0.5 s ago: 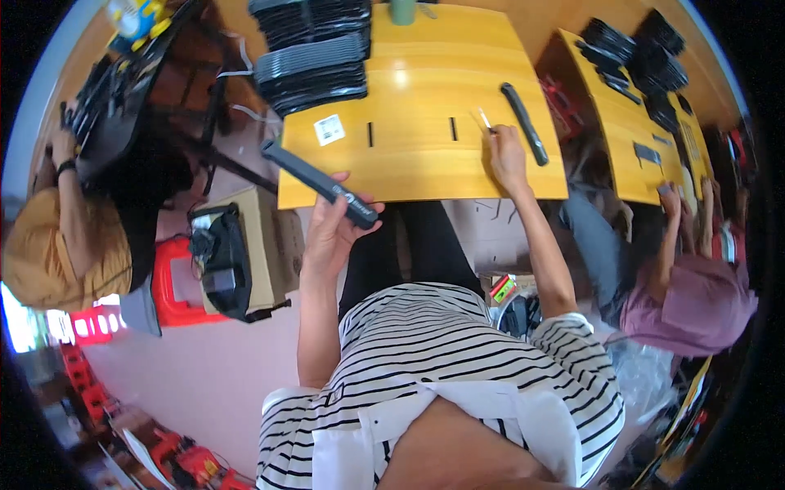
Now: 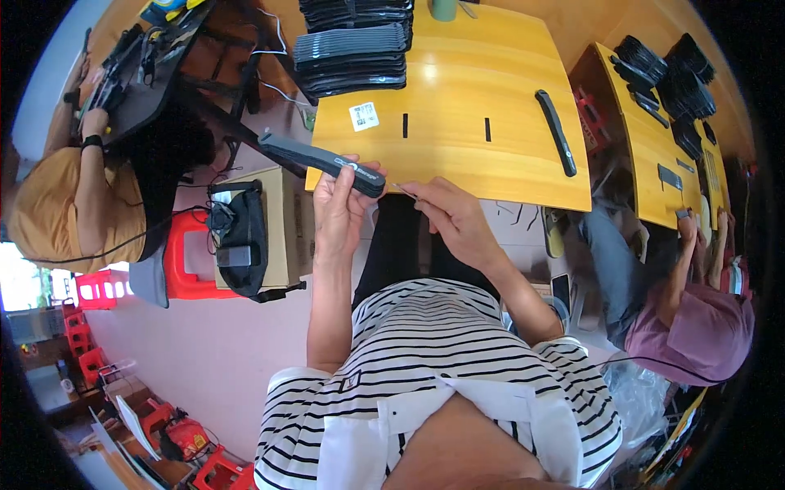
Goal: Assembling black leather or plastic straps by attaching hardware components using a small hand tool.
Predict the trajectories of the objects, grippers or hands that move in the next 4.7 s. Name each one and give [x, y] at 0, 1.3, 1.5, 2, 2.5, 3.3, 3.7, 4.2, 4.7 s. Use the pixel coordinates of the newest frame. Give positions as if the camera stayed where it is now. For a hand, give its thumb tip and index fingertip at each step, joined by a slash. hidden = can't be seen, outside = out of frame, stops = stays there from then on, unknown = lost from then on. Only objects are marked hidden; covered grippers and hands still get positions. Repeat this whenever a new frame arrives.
black strap with white logo: [324, 160] [295, 168] [298, 168] [312, 171] [308, 170] [311, 169] [305, 178] [321, 163] [337, 161]
small orange-handled screwdriver: [416, 198] [400, 213] [401, 216] [395, 209] [392, 196] [393, 191] [398, 196] [389, 191] [398, 194]
left hand: [348, 167]/[356, 158] [333, 171]/[332, 159] [331, 172]/[332, 160] [328, 172]/[338, 162] [331, 172]/[338, 163] [355, 174]/[349, 165] [365, 180]/[354, 168] [360, 176]/[358, 168] [368, 174]/[372, 168]
right hand: [426, 205]/[407, 184] [399, 205]/[377, 189] [399, 204]/[376, 191] [399, 212]/[378, 195] [402, 203]/[388, 186] [410, 202]/[396, 184] [408, 203]/[393, 186] [417, 209]/[394, 185] [418, 210]/[395, 187]

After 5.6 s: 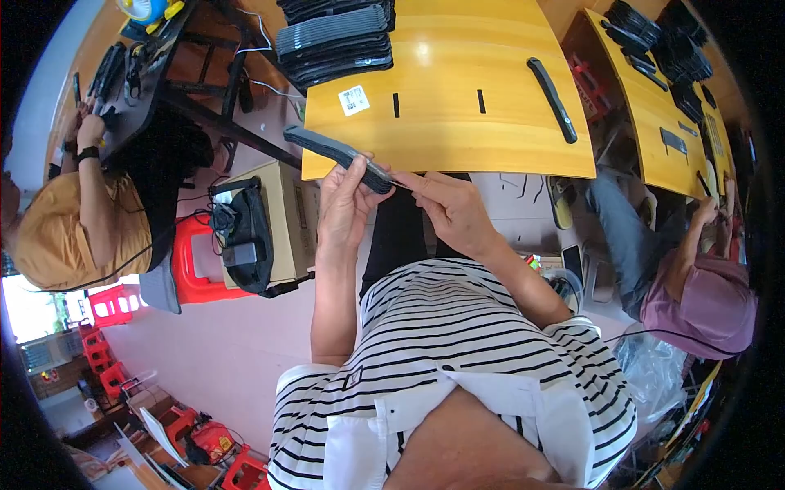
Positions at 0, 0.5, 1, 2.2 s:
black strap with white logo: [341, 154] [341, 154] [343, 153] [365, 154]
left hand: [357, 159]/[371, 154] [356, 159]/[371, 156] [369, 159]/[379, 156] [397, 186]/[400, 169]
right hand: [419, 197]/[397, 166] [418, 199]/[395, 170] [423, 196]/[396, 168] [418, 192]/[408, 179]

